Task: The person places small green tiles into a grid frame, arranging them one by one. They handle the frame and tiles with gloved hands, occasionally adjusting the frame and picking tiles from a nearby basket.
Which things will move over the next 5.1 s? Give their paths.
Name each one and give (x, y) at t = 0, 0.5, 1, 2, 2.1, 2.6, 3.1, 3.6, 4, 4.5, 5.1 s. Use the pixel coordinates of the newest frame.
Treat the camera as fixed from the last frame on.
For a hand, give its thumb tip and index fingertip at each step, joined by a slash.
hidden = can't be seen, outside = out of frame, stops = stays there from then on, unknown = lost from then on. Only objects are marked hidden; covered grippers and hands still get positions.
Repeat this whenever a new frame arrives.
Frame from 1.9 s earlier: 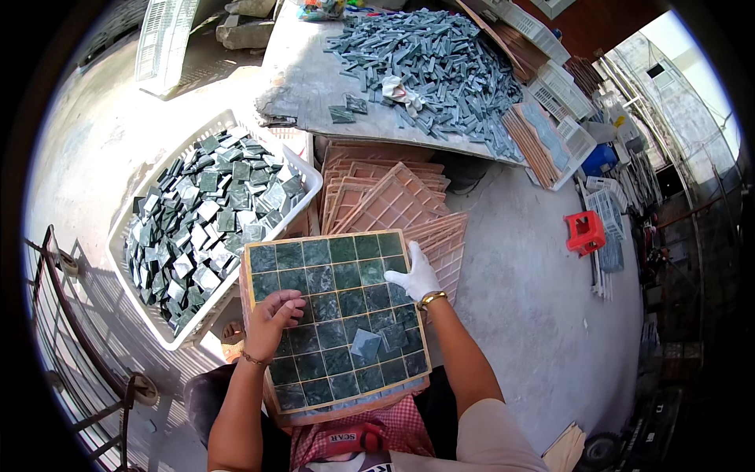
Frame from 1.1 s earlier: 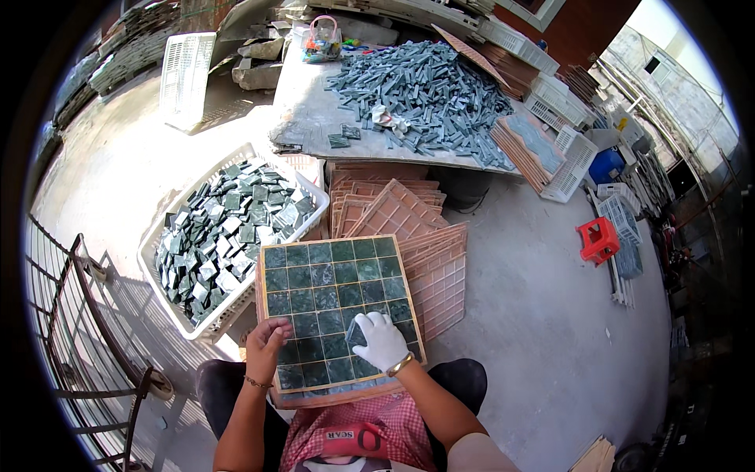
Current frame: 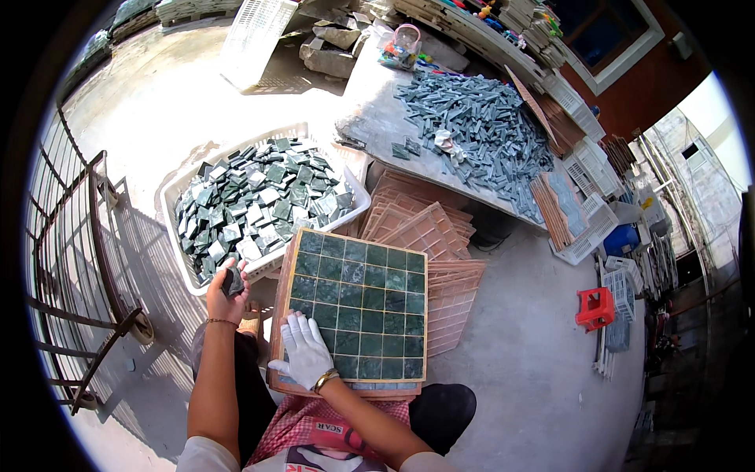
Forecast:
small bunch of green tiles: (232, 281) (223, 286) (216, 286) (222, 286) (226, 285) (224, 284) (213, 289) (244, 284) (240, 284) hidden hidden
left hand: (222, 268)/(231, 259) (213, 272)/(222, 262) (205, 273)/(216, 263) (213, 272)/(223, 265) (215, 271)/(226, 264) (215, 270)/(226, 262) (203, 276)/(214, 266) (237, 276)/(253, 270) (231, 278)/(235, 281) (232, 243)/(239, 243) (222, 235)/(228, 242)
right hand: (272, 362)/(287, 320) (429, 346)/(452, 342) (322, 317)/(340, 286) (316, 328)/(335, 292) (376, 293)/(404, 273) (269, 264)/(285, 230) (304, 416)/(292, 385) (290, 387)/(296, 350) (322, 391)/(323, 375) (455, 322)/(452, 323) (433, 299)/(440, 313)

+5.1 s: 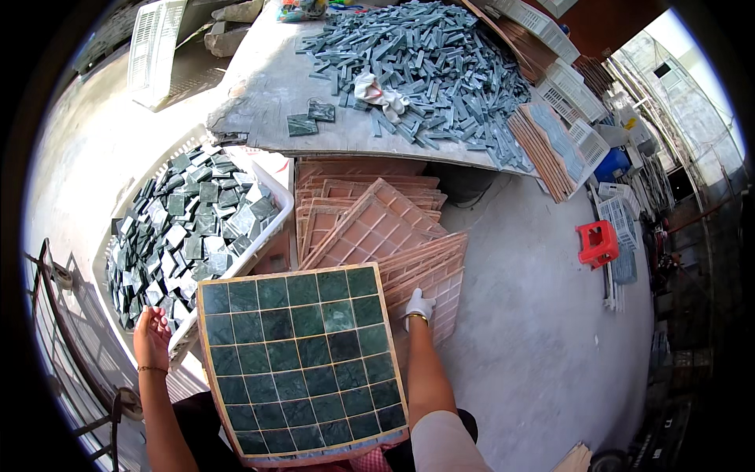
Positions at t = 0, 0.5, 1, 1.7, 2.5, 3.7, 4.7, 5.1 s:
worn orange board: hidden hidden (550, 361) outside (295, 381) (314, 384) (302, 377) (295, 372)
left hand: (144, 306)/(153, 310) (159, 293)/(167, 296) (190, 331)/(196, 331) (199, 465)/(217, 443) (233, 383)/(232, 389) (228, 384)/(219, 389) (232, 372)/(220, 381) (235, 370)/(227, 380)
right hand: (417, 289)/(430, 300) (467, 330)/(478, 330) (603, 363)/(608, 340) (402, 412)/(393, 398) (387, 340)/(391, 331) (384, 356)/(399, 354) (383, 348)/(400, 343) (396, 333)/(403, 341)

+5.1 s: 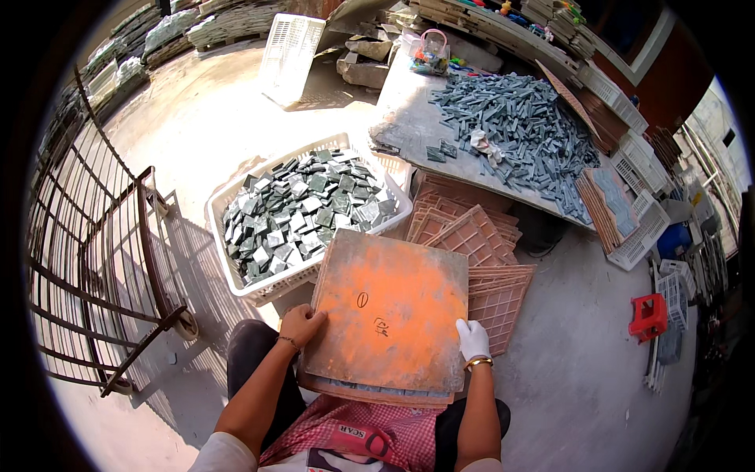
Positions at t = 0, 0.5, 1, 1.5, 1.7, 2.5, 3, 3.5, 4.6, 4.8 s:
yellow grid frame: hidden hidden (435, 192) (386, 326) (385, 323) (389, 323) (385, 323) (412, 296) (425, 203) (424, 202)
worn orange board: (387, 310) (388, 311) (431, 241) hidden hidden hidden hidden (376, 333) stops
left hand: (325, 312)/(310, 322) (333, 309)/(338, 309) (316, 268)/(323, 247) (322, 302)/(340, 287) (326, 295)/(345, 281) (348, 337)/(348, 301) (330, 345)/(310, 316) (283, 265)/(318, 267) (345, 184)/(353, 180) (343, 181)/(351, 176)
right hand: (460, 320)/(463, 331) (453, 321)/(452, 325) (512, 300)/(511, 289) (461, 324)/(462, 315) (458, 325)/(458, 314) (411, 341)/(428, 313) (442, 364)/(459, 348) (544, 304)/(511, 305) (441, 254)/(438, 259) (430, 243)/(429, 252)

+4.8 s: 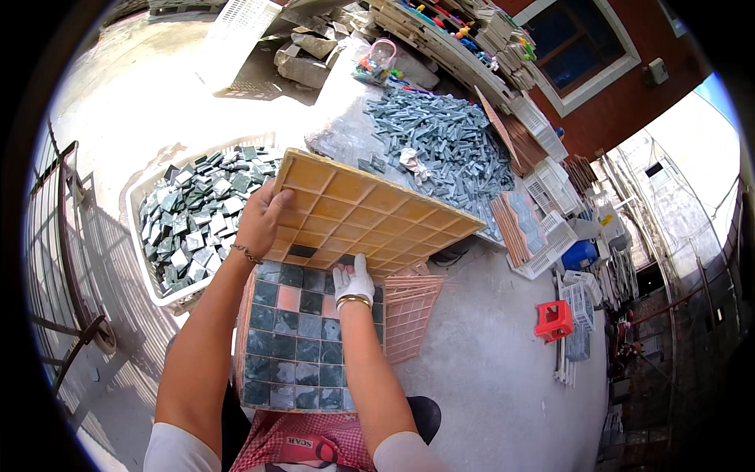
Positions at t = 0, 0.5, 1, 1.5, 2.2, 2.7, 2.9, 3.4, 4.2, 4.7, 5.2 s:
yellow grid frame: (366, 218) (359, 227) (360, 222) (368, 216) (365, 218) (369, 205) (368, 204) (362, 207) (370, 235) (346, 317) (113, 265)
small green square tile: (347, 260) (342, 258) (353, 297) (342, 309) hidden hidden hidden hidden hidden hidden hidden
small green square tile: (302, 250) (305, 252) (299, 252) (306, 251) (310, 252) (309, 249) (309, 249) (299, 306) (300, 300) hidden hidden
left hand: (289, 191)/(295, 186) (268, 186)/(279, 180) (287, 190)/(292, 186) (297, 188)/(301, 187) (303, 189)/(307, 183) (305, 183)/(311, 180) (306, 182)/(312, 177) (305, 184)/(310, 179) (304, 217)/(312, 206) (258, 327)/(269, 300) (173, 310)/(200, 314)
right hand: (360, 254)/(357, 262) (354, 249)/(356, 257) (348, 295)/(356, 288) (340, 322)/(345, 315) (316, 261)/(320, 252) (317, 256)/(321, 246) (315, 254)/(318, 245) (303, 320)/(302, 314) (313, 301)/(317, 282) (403, 364)/(400, 330) (236, 354)/(264, 296)

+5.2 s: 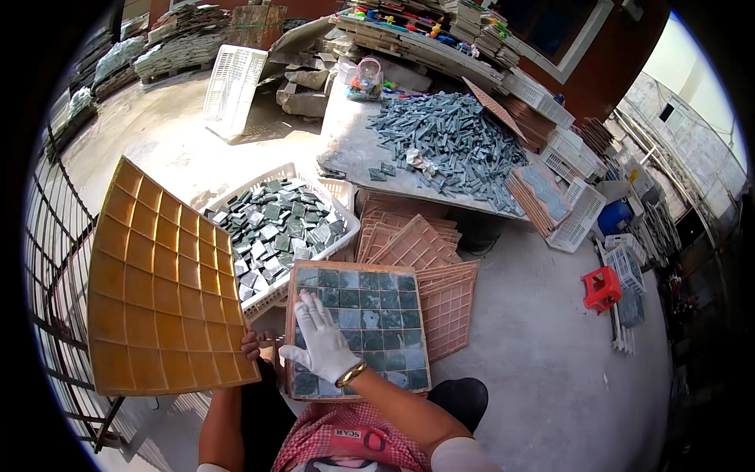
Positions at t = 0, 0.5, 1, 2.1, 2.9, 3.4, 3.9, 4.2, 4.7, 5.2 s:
yellow grid frame: (165, 289) (167, 296) (170, 290) (170, 286) (184, 284) (294, 315) (368, 361) (357, 331) stops
left hand: (222, 323)/(247, 323) (226, 319)/(249, 320) (227, 322)/(254, 320) (234, 324)/(256, 329) (246, 324)/(264, 329) (278, 340)/(301, 333) (308, 363)/(303, 366) (303, 325)/(293, 334) (303, 328)/(286, 311) (310, 332)/(297, 312)
right hand: (281, 350)/(301, 296) (325, 310)/(351, 282) (378, 297)/(398, 276) (292, 407)/(291, 374) (297, 383)/(300, 348) (372, 334)/(359, 324) (436, 344)/(431, 345) (420, 318)/(428, 321) (426, 333)/(431, 324) (431, 330)/(437, 320)

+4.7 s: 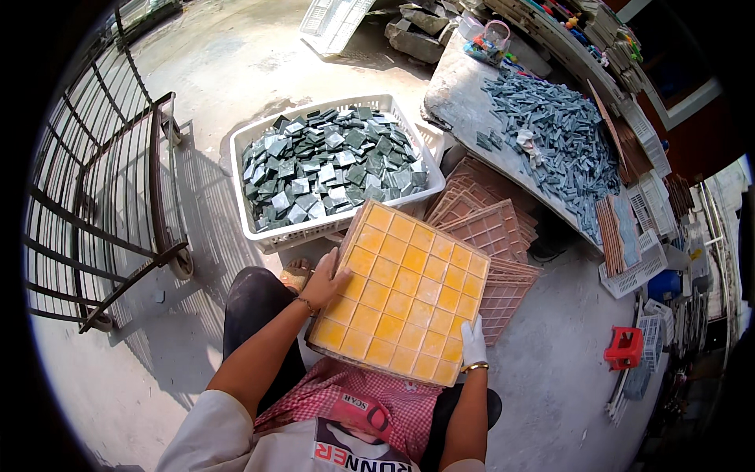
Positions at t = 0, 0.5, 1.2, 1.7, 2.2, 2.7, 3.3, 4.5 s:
yellow grid frame: (401, 293) (402, 291) (414, 297) (427, 280) (426, 278) (440, 279) (401, 297) (379, 287)
stack of pink trays with tiles: (375, 372) (377, 365) (391, 358) (407, 340) (410, 336) (416, 339) (360, 355) hidden
left hand: (345, 270)/(333, 245) (352, 276)/(344, 250) (361, 281)/(348, 284) (355, 262)/(364, 271) (347, 321)/(356, 313) (324, 301)/(329, 294) (354, 229)/(353, 222) (361, 249)/(362, 254)
right hand: (467, 319)/(473, 310) (471, 317)/(479, 308) (484, 320)/(462, 316) (476, 310)/(462, 311) (472, 309)/(464, 312) (489, 311)/(498, 311) (399, 234)/(415, 208) (336, 179)/(349, 158)

